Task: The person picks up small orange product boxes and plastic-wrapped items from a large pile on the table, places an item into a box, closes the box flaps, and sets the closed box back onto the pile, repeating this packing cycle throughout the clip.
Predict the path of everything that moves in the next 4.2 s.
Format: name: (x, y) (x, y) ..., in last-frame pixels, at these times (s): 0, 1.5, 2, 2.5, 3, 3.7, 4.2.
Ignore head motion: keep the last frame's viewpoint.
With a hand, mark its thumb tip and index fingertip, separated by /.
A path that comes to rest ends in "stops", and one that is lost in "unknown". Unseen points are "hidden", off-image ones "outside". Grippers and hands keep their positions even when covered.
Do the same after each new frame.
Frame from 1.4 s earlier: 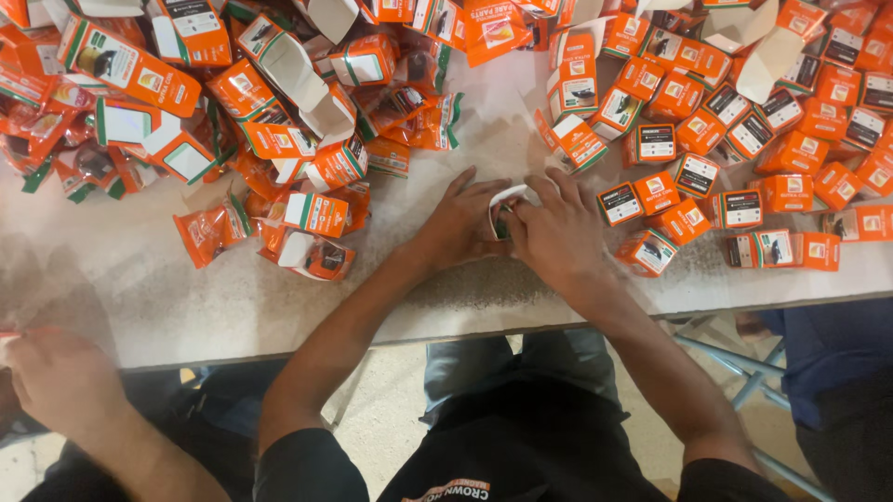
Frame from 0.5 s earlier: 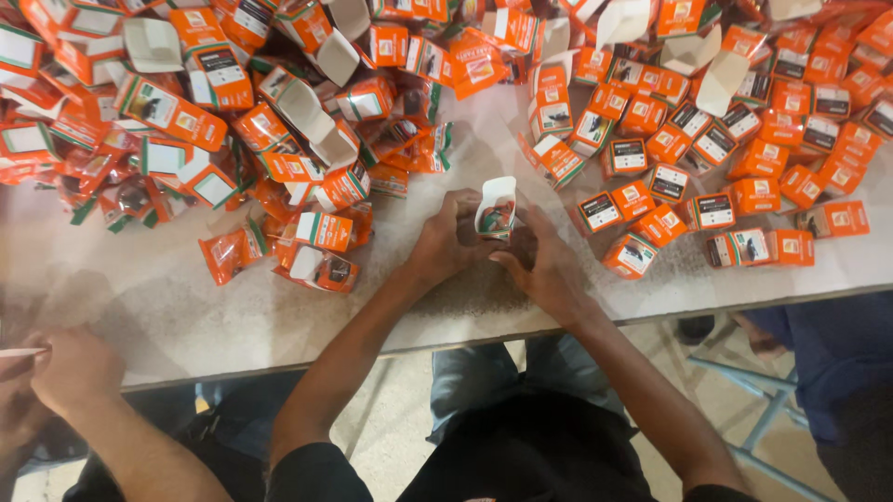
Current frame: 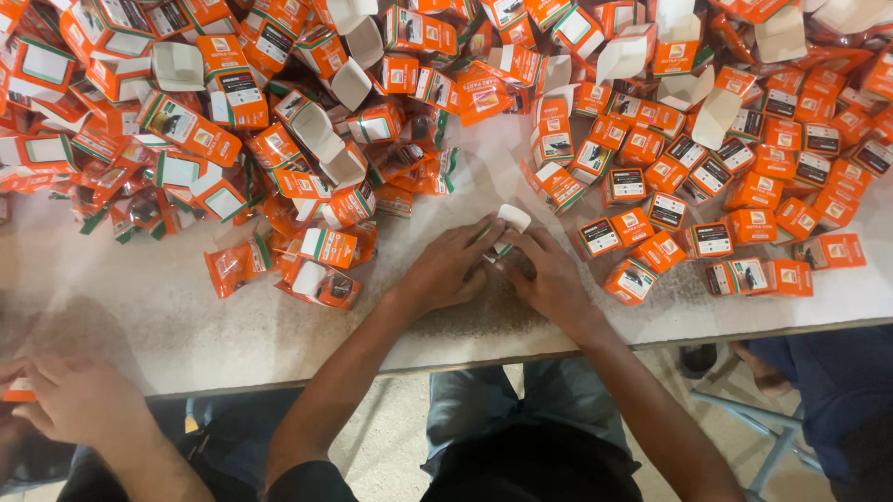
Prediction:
small orange product box: (504, 237) (496, 206) (485, 201) (494, 198) (503, 198) (507, 197) (518, 199)
left hand: (485, 267)/(501, 221) (492, 251)/(480, 239) (487, 254)/(489, 237) (485, 259)/(487, 240) (494, 257)/(489, 239) stops
right hand: (502, 267)/(507, 231) (513, 251)/(519, 240) (507, 251)/(503, 232) (505, 248)/(502, 237) (512, 254)/(501, 235) (520, 248)/(509, 232) (520, 242)/(514, 233)

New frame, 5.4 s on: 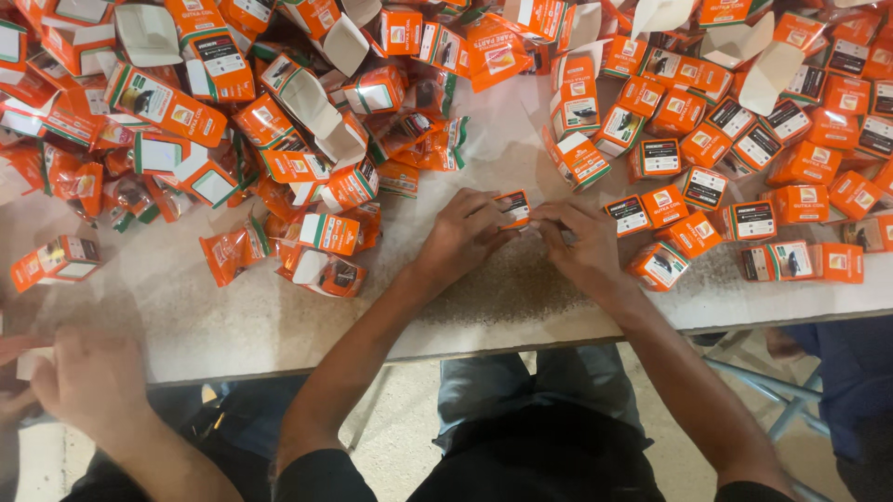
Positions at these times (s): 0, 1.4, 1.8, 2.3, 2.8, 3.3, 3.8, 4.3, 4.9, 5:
small orange product box: (512, 211) (625, 218) (642, 209) stops
small orange product box: (579, 159) (549, 170) (428, 259) (509, 242) (543, 252) (551, 257) (550, 255) (550, 252) (555, 246) (552, 243)
orange plastic-wrapped item: (434, 145) (434, 145) (408, 144) (580, 192) (560, 231) (554, 241) (548, 262) (548, 258) hidden hidden
orange plastic-wrapped item: hidden hidden hidden (560, 166) (579, 158) stops
left hand: (512, 236)/(506, 211) (578, 184)/(537, 121) (442, 281)/(425, 252) (499, 279)/(512, 215) (532, 283)/(544, 210) (537, 293)/(555, 205) (537, 294)/(560, 223) (535, 293)/(556, 222) (536, 281)/(544, 240) (543, 284)/(551, 242)
right hand: (541, 221)/(537, 210) (621, 233)/(631, 207) (427, 167)/(409, 118) (599, 223)/(606, 163) (574, 263)/(590, 228) (556, 300)/(565, 234) (553, 263)/(569, 259) (530, 298)/(560, 246) (555, 280)/(568, 238) (555, 277)/(565, 238)

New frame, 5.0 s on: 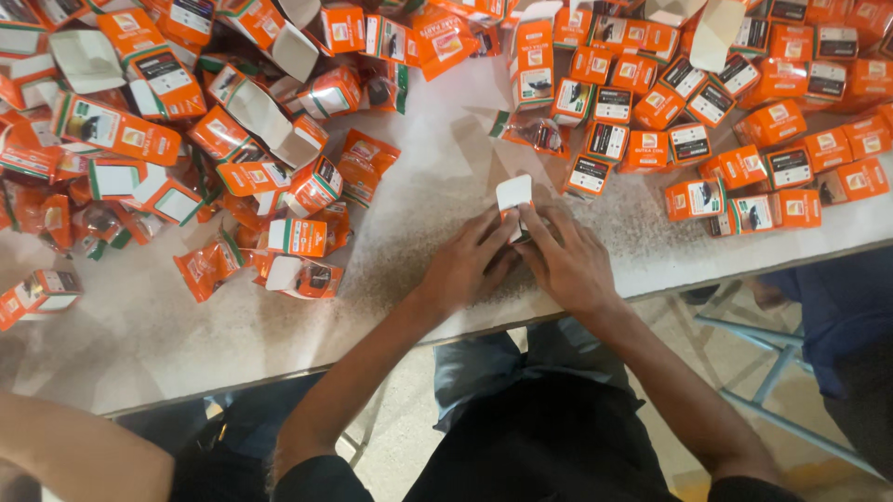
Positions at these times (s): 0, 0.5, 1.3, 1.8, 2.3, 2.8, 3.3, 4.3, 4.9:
small orange product box: (516, 218) (522, 223) (522, 232) (519, 237) (613, 191) (721, 77) stops
small orange product box: (533, 63) (533, 63) (533, 63) (533, 63) (533, 63) (533, 63) (530, 31) (515, 208) (520, 215)
orange plastic-wrapped item: (530, 132) (530, 132) (530, 132) (530, 132) (530, 132) (533, 130) (501, 225) (546, 190) (527, 216)
left hand: (512, 259)/(514, 217) (520, 255)/(518, 210) (517, 256)/(519, 233) (513, 264)/(517, 245) (459, 203)/(454, 162) (465, 178)/(451, 141) (560, 65)/(502, 22) (519, 232)/(505, 179) (527, 242)/(507, 186)
right hand: (523, 251)/(527, 212) (534, 254)/(529, 213) (534, 250)/(530, 224) (533, 266)/(529, 251) (612, 213)/(624, 200) (543, 161)/(549, 123) (493, 247)/(477, 216) (577, 211)/(575, 205) (539, 255)/(537, 214)

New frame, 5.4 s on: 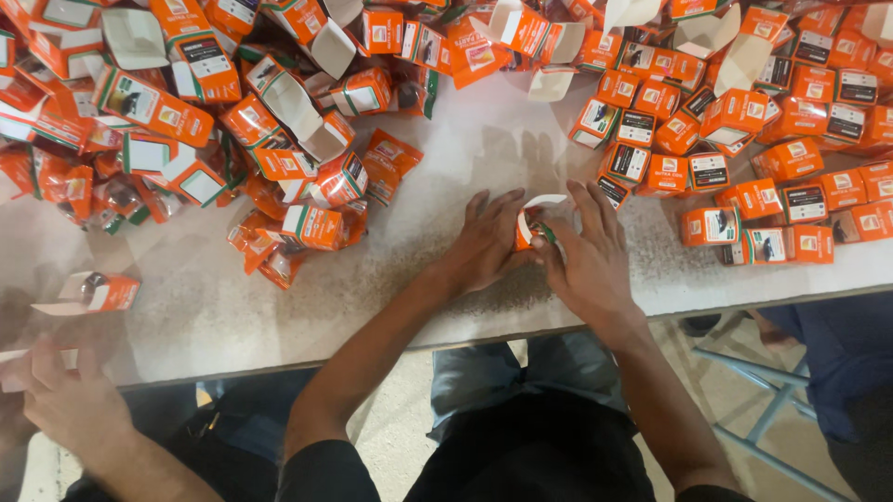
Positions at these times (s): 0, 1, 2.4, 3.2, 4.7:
small orange product box: (534, 227) (522, 220) (499, 183) (493, 188) (624, 198)
orange plastic-wrapped item: (539, 230) (519, 224) hidden hidden hidden
orange plastic-wrapped item: (389, 163) (389, 163) (389, 163) (389, 163) (422, 166)
left hand: (540, 259)/(525, 201) (521, 247)/(506, 202) (489, 210)/(496, 177) (489, 216)/(496, 197) (425, 180)/(418, 155)
right hand: (540, 244)/(541, 219) (523, 234)/(520, 218) (510, 209)/(503, 184) (500, 210)/(496, 185) (484, 238)/(486, 194)

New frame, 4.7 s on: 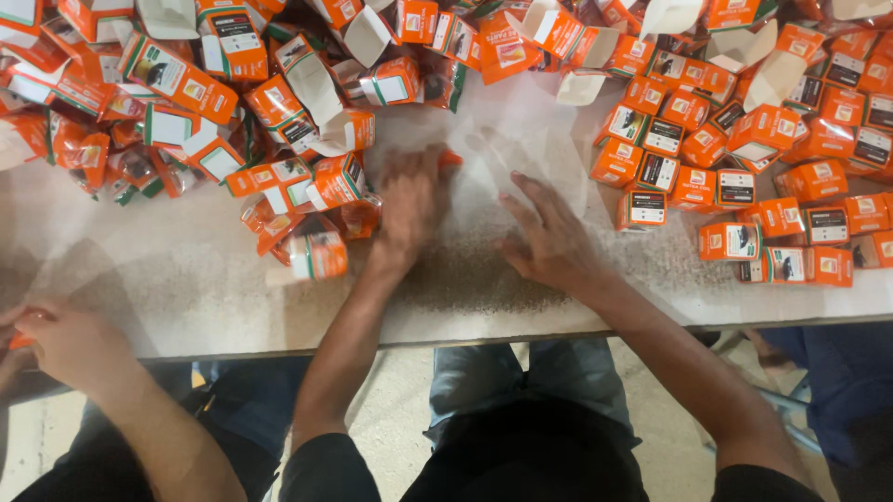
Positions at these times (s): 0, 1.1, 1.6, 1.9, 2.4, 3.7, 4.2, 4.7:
small orange product box: (580, 88) (526, 214) (543, 242) (548, 234) (554, 220) (546, 217) (546, 225) (545, 227)
orange plastic-wrapped item: (444, 162) (580, 255) (547, 236) (547, 239) (558, 222) hidden hidden hidden
left hand: (444, 176)/(439, 151) (538, 247)/(537, 193) (539, 276)/(553, 187) (540, 275)/(557, 188) (543, 247)/(527, 175) (523, 244)/(539, 228) (534, 252)/(539, 228) (533, 253)/(532, 238)
right hand: (501, 239)/(508, 194) (579, 259)/(579, 237) (550, 242)/(563, 236) (562, 280)/(557, 230) (556, 229)/(562, 216) (562, 241)/(562, 230) (556, 247)/(556, 225) (556, 243)/(552, 229)

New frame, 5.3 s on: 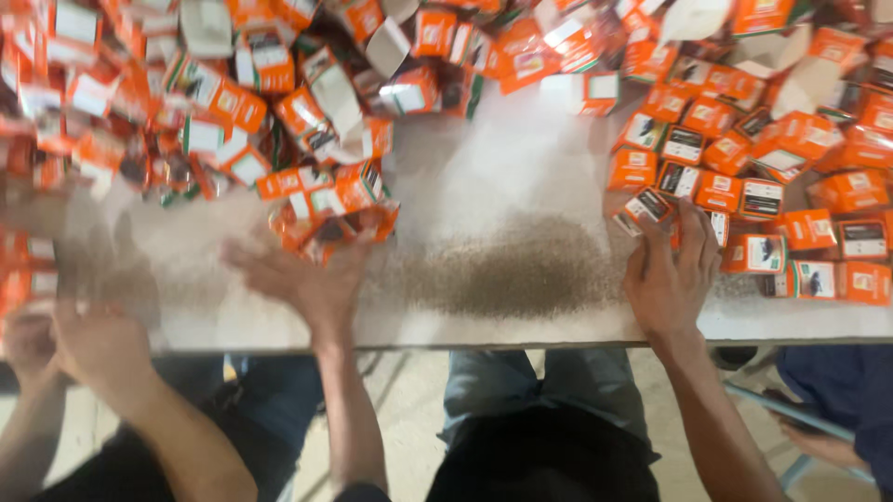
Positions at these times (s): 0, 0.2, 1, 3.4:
orange spare parts packet: (526, 59) (526, 59) (528, 9) hidden
bunch of orange plastic-wrapped items: (332, 230) (350, 215) (451, 192) hidden
left hand: (382, 240)/(284, 223) (395, 236)/(308, 217) (528, 234)/(517, 181) (522, 234)/(469, 143)
right hand: (636, 246)/(638, 223) (586, 249)/(598, 211) (460, 43)/outside unknown

